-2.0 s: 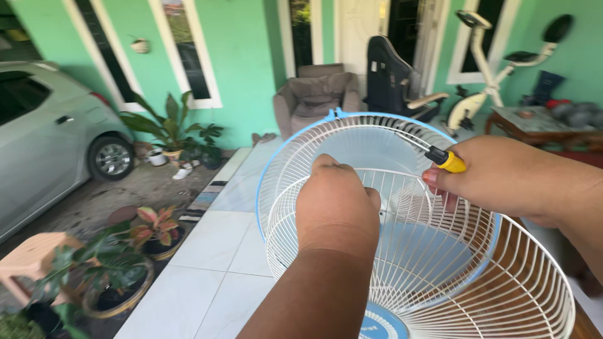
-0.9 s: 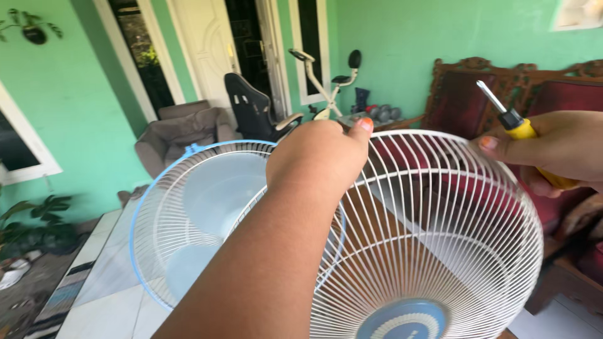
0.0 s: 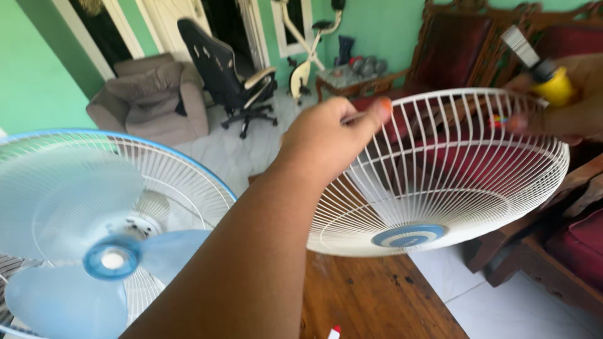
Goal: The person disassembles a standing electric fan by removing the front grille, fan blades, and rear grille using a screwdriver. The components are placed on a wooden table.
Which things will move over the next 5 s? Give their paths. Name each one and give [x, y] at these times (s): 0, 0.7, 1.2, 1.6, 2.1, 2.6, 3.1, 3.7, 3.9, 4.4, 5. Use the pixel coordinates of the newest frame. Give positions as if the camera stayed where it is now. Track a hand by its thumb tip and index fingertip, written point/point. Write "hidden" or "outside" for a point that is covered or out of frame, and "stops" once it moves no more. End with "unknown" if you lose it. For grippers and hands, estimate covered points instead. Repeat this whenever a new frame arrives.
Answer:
white wire front grille with blue badge: [429, 184] [379, 252] [359, 245] [346, 245] [344, 253] [341, 251] [338, 250] [343, 252] [343, 253] [340, 252] [240, 252]
yellow-handled screwdriver: [546, 77] [419, 242] [401, 261] [388, 271] [390, 302] [401, 295] outside outside outside outside outside
left hand: [393, 106]/[359, 130] [336, 255]/[335, 253] [323, 273]/[329, 274] [315, 296]/[322, 283] [318, 299]/[317, 284] [317, 303]/[316, 291] [317, 299]/[316, 290] [316, 301]/[315, 292] [316, 302]/[314, 293] [315, 300]/[315, 287] [310, 251]/[296, 216]
right hand: [510, 121]/[513, 105] [417, 257]/[429, 247] [400, 271]/[411, 263] [390, 285]/[399, 283] [401, 319]/[403, 311] [401, 308]/[409, 310] outside outside outside outside [374, 260]/[374, 227]

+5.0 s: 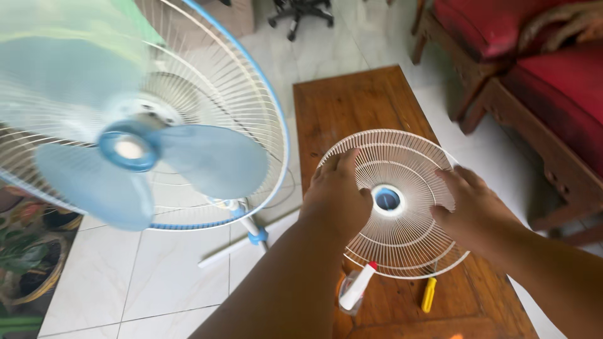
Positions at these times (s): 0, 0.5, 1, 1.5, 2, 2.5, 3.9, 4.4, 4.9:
white blade cap nut: [128, 149] [128, 149] [128, 149] [128, 149] [128, 149] [135, 138] [87, 137] [111, 142] [112, 139]
blue plastic grille rim ring: [132, 108] [132, 108] [132, 108] [132, 108] [132, 108] [132, 108] [104, 101] [104, 105] [106, 98]
left hand: [366, 188]/[354, 146] [198, 143]/[190, 94] outside [14, 139]/outside outside [27, 38]/outside [26, 50]/outside [25, 48]/outside [30, 52]/outside
right hand: [436, 210]/[444, 172] [303, 125]/[300, 74] [214, 140]/[223, 134] [197, 151]/[206, 158] [198, 139]/[189, 156] [207, 141]/[203, 164] [159, 145]/[183, 170] [192, 146]/[178, 163] [189, 143]/[185, 166]

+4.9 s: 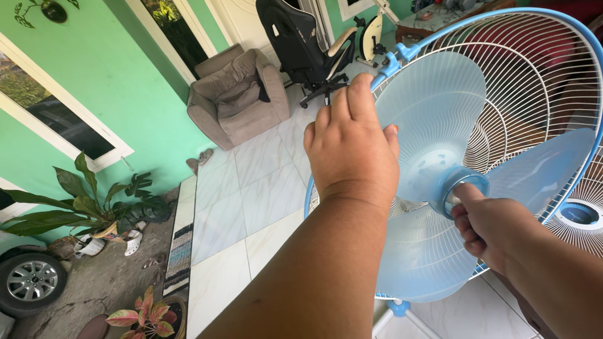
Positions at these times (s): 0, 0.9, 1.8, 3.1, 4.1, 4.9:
translucent blue fan blades: [460, 190] [455, 197] [464, 192] [471, 196] [472, 199] [464, 198]
white blade cap nut: [459, 196] [458, 200] [462, 204] [468, 210] hidden [469, 216]
blue plastic grille rim ring: [457, 155] [443, 149] hidden hidden hidden hidden
left hand: [391, 131]/[361, 78] [383, 133]/[361, 70] [439, 201]/[430, 192] [441, 211]/[434, 208] [443, 214]/[435, 208] [439, 222]/[433, 216]
right hand: [453, 192]/[456, 217] [454, 216]/[471, 207] [453, 220]/[473, 219] [461, 220]/[470, 234] [461, 212]/[461, 241] [452, 232]/[470, 213]

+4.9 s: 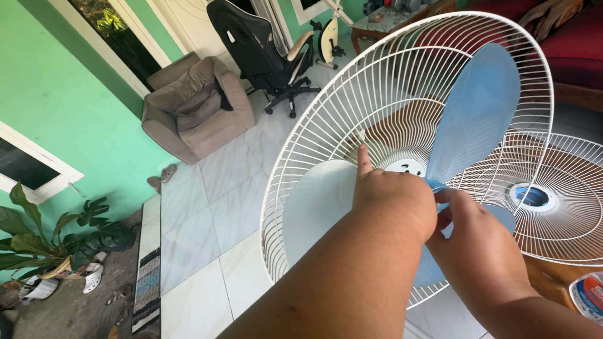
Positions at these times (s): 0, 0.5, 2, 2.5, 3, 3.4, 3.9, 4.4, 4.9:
white blade cap nut: [440, 207] [432, 197] [427, 194] [430, 198] [430, 196] [429, 195] [430, 193] [430, 195] [430, 198]
left hand: [413, 218]/[407, 212] [430, 203]/[400, 190] [403, 211]/[393, 194] [405, 218]/[395, 196] [403, 216]/[398, 198] [416, 207]/[397, 195] [399, 221]/[398, 207] [399, 221]/[395, 201] [402, 217]/[394, 202]
right hand: [427, 225]/[441, 203] [437, 205]/[440, 204] [437, 207]/[444, 201] [438, 215]/[442, 193] [438, 215]/[444, 195] [424, 214]/[443, 193] [442, 195]/[432, 213] [448, 209]/[446, 192] [444, 213]/[446, 197]

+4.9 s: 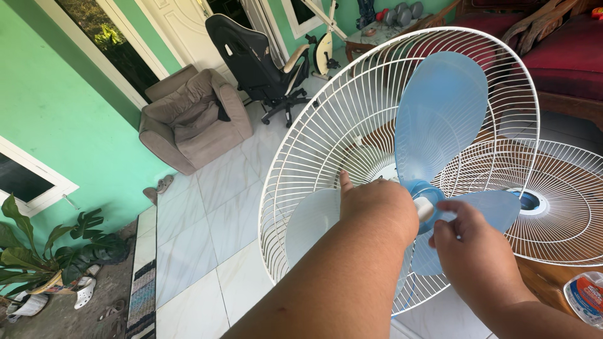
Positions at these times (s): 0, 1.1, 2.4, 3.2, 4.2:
translucent blue fan blades: [422, 203] [423, 200] [440, 193] [443, 181] [448, 184]
white blade cap nut: [423, 208] [438, 208] hidden hidden hidden
left hand: [396, 227]/[388, 212] [394, 229]/[388, 212] [435, 200]/[403, 190] [440, 198]/[419, 197] [438, 198]/[423, 200]
right hand: [437, 223]/[438, 207] [434, 213]/[440, 224] [492, 201]/[481, 189] [444, 191]/[442, 173] [446, 189]/[450, 172]

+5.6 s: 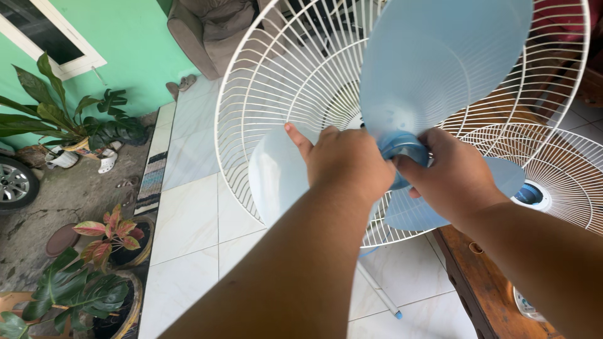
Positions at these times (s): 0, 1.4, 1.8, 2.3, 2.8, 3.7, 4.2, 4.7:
translucent blue fan blades: [402, 157] [409, 176] [476, 181] outside outside [568, 193] [544, 201] [556, 199]
white blade cap nut: hidden hidden hidden hidden outside outside [575, 276] hidden
left hand: [393, 165]/[365, 166] [379, 210]/[374, 141] [443, 193]/[429, 137] [587, 204]/[565, 197] outside [525, 218]/[491, 200] [504, 220]/[476, 207] [552, 220]/[522, 204]
right hand: [397, 164]/[411, 154] [411, 168]/[421, 167] [474, 174]/[481, 171] outside outside [599, 255]/[594, 257] [562, 255]/[561, 263] [571, 193]/[565, 187]

